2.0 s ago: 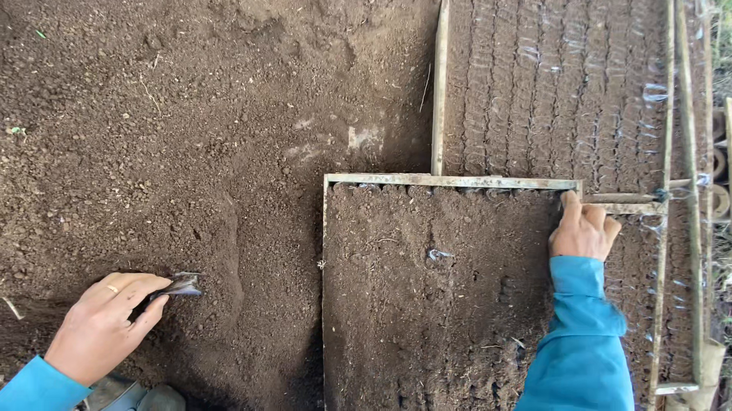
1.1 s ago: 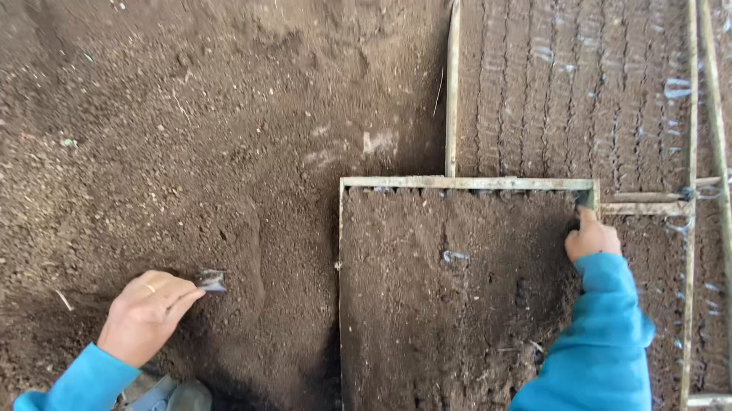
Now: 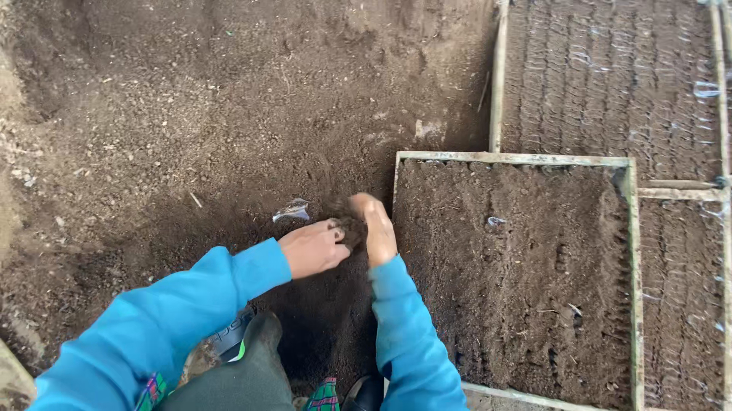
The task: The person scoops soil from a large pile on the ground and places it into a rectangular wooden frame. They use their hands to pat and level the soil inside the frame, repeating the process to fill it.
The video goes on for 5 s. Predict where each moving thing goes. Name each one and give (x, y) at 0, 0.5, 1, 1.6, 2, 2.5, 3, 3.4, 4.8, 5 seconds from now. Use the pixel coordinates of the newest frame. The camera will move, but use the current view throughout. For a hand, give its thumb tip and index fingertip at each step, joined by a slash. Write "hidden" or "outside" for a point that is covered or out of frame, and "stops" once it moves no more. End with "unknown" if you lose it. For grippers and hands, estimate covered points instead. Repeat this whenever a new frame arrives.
small plastic seedling bag: (345, 232) (344, 242) (327, 277) (326, 276) (475, 220) (625, 164) hidden hidden hidden hidden
left hand: (351, 258)/(345, 255) (342, 262)/(339, 261) (329, 305)/(331, 281) (330, 289)/(341, 266) (315, 247)/(323, 235) (271, 219)/(278, 210) (272, 220)/(278, 209) (269, 231)/(277, 216) (279, 206)/(274, 205) (287, 213)/(289, 214)
right hand: (369, 203)/(359, 201) (378, 210)/(363, 208) (333, 290)/(359, 247) (342, 271)/(338, 255) (480, 233)/(476, 215) (609, 186)/(606, 174) (621, 197)/(625, 170) (621, 201)/(629, 180) unknown

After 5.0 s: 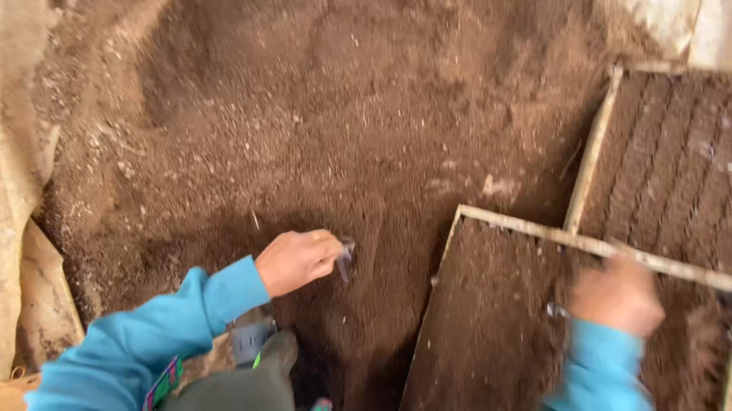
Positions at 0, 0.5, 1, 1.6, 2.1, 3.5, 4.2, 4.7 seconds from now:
small plastic seedling bag: (343, 259) hidden hidden (346, 332) (348, 324) outside outside outside
left hand: (332, 256)/(334, 257) (372, 313)/(363, 312) (371, 322)/(369, 317) (363, 345)/(364, 334) (346, 346)/(350, 329) (355, 330)/(377, 303) (390, 318)/(409, 293) (387, 310)/(402, 300)
right hand: (611, 276)/(609, 281) (409, 244)/(402, 243) (392, 249)/(402, 253) (353, 345)/(382, 301) (361, 318)/(372, 309) (729, 331)/outside outside (729, 314)/(731, 291)

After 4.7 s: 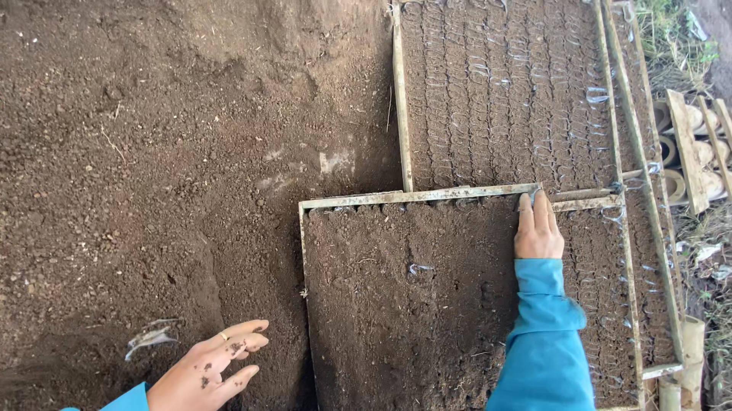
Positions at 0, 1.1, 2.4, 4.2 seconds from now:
left hand: (254, 369)/(268, 346) (275, 353)/(288, 334) (287, 352)/(300, 332) outside
right hand: (530, 213)/(527, 194) (537, 202)/(539, 195) (527, 199)/(528, 192) outside

